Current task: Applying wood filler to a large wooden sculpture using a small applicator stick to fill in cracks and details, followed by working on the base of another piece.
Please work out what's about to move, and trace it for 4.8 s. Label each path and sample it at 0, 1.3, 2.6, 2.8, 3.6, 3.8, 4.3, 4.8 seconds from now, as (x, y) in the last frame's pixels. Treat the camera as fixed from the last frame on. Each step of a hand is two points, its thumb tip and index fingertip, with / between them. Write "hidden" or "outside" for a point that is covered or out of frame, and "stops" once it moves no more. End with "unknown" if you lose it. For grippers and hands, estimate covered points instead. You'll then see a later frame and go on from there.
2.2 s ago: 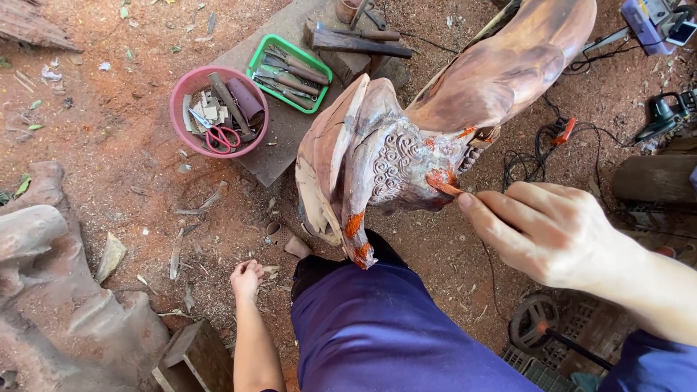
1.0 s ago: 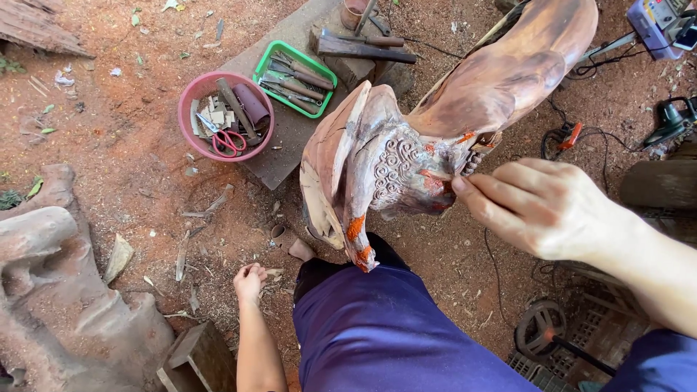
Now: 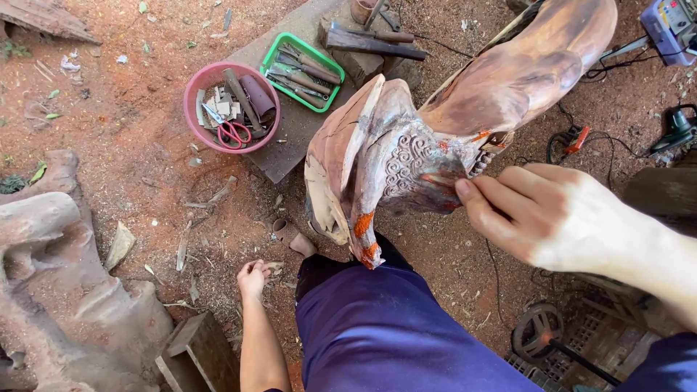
small wooden applicator stick: (443, 182) (480, 213) (437, 189) (415, 193) (423, 173) (424, 194) (439, 193) (439, 190)
left hand: (261, 260)/(262, 259) (258, 253)/(259, 253) (190, 178)/(194, 188) (203, 186)/(207, 193) (201, 182)/(202, 188) (202, 186)/(204, 190) (207, 179)/(209, 184) (211, 179)/(212, 183)
right hand: (476, 202)/(478, 195) (511, 241)/(502, 225) (442, 225)/(440, 211) (422, 222)/(422, 211) (417, 210)/(416, 188) (428, 215)/(430, 213) (443, 205)/(441, 226) (443, 207)/(453, 214)

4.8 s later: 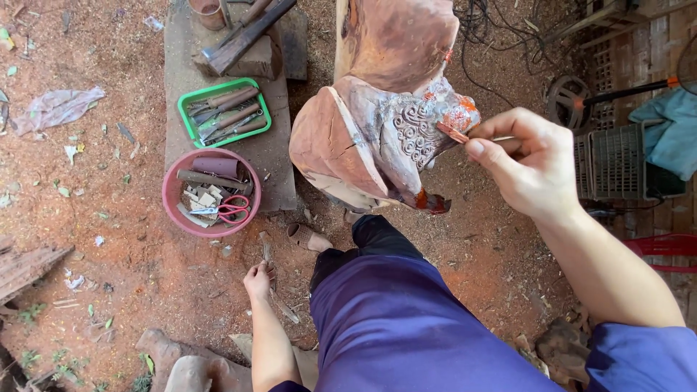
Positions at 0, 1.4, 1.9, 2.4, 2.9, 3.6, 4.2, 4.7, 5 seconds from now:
small wooden applicator stick: (455, 135) (453, 140) (497, 169) (526, 165) (503, 189) (535, 280) (519, 167) (550, 122) (526, 62)
left hand: (263, 259)/(267, 261) (261, 263)/(265, 264) (260, 261)/(264, 263) (262, 258)/(266, 260) (282, 257)/(286, 262) (380, 239)/(380, 240) (418, 192)/(417, 198) (420, 143)/(420, 146) (429, 177)/(428, 175)
right hand: (471, 145)/(482, 142) (472, 155)/(467, 156) (513, 187)/(511, 185) (526, 177)/(537, 176) (513, 198)/(516, 196) (535, 267)/(528, 270) (520, 166)/(526, 168) (550, 124)/(551, 124) (527, 60)/(533, 60)

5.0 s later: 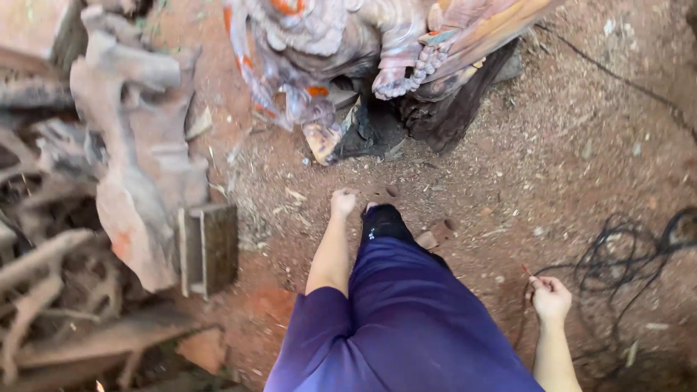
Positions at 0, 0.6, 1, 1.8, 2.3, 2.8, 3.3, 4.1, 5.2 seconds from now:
small wooden applicator stick: (529, 273) (528, 173) (435, 38) outside outside outside outside outside outside
left hand: (358, 189)/(360, 189) (349, 217)/(348, 219) (316, 193)/(316, 194) (301, 211)/(303, 212) (295, 199)/(297, 199) (296, 200)/(297, 201) (296, 200)/(298, 200) (297, 194)/(299, 195) (294, 190)/(296, 192)
right hand: (532, 274)/(535, 280) (533, 170)/(534, 167) (454, 40)/(461, 31) outside outside outside outside outside outside

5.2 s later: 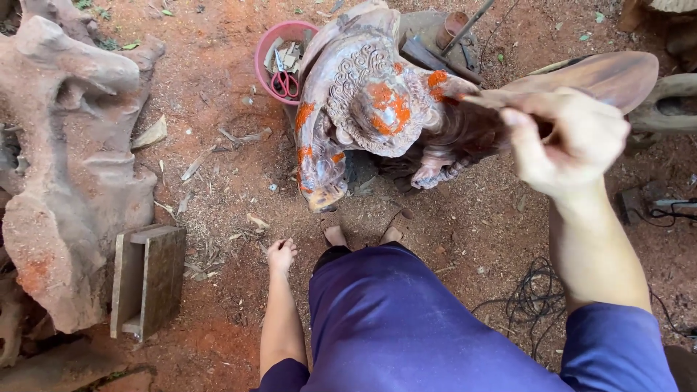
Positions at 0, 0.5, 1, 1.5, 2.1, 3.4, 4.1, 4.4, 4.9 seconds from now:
small wooden applicator stick: (482, 101) (517, 80) (504, 284) (501, 336) (501, 321) (497, 343) (501, 357) (511, 357) (592, 311)
left hand: (292, 236)/(293, 238) (292, 237)/(292, 239) (291, 243)/(291, 245) (340, 258)/(340, 256) (343, 335)/(351, 333) (355, 327)/(356, 325) (362, 333)/(362, 330) (397, 294)/(396, 294) (451, 185)/(444, 171)
right hand: (509, 106)/(518, 108) (550, 93)/(556, 89) (636, 262)/(623, 256) (498, 333)/(504, 334) (498, 323)/(501, 322) (497, 346)/(499, 346) (502, 353)/(503, 353) (511, 354)/(512, 354) (594, 314)/(599, 315)

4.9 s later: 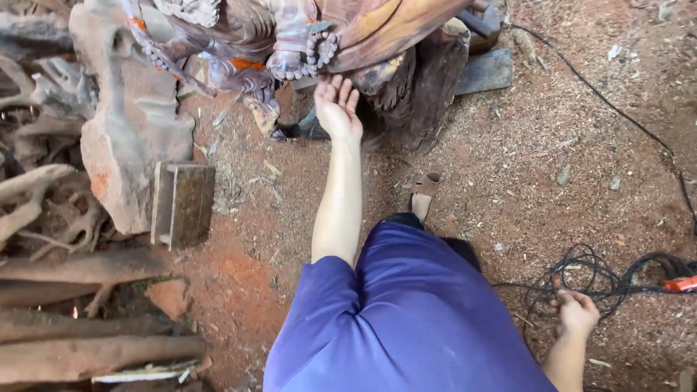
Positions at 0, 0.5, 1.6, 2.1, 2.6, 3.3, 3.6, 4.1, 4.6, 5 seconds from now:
small wooden applicator stick: (558, 284) (616, 279) (635, 243) (642, 252) (657, 271) outside outside outside outside outside
left hand: (325, 89)/(325, 77) (326, 77)/(323, 72) (338, 69)/(334, 66) (383, 160)/(394, 160) (437, 223)/(444, 219) (596, 154)/(605, 160) outside outside outside outside
right hand: (561, 289)/(565, 290) (614, 274)/(619, 277) (643, 246)/(646, 248) (648, 264)/(655, 266) (658, 277)/(659, 279) outside outside outside outside outside

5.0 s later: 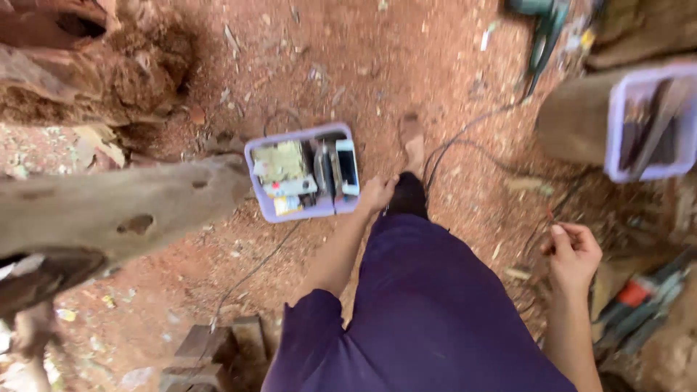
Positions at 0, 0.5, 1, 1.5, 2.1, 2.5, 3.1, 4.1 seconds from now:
small wooden applicator stick: (550, 213) outside outside (177, 4) hidden hidden hidden hidden
left hand: (397, 177)/(390, 189) (368, 66)/(363, 83) (311, 66)/(323, 71) (285, 86)/(292, 86) (239, 72)/(245, 80) (262, 81)/(273, 93) (270, 78)/(275, 93) (270, 80)/(276, 96)
right hand: (557, 225)/(559, 230) outside outside outside (175, 105)/(173, 107) (207, 143)/(210, 143) (219, 154)/(219, 151) (224, 152)/(228, 150)

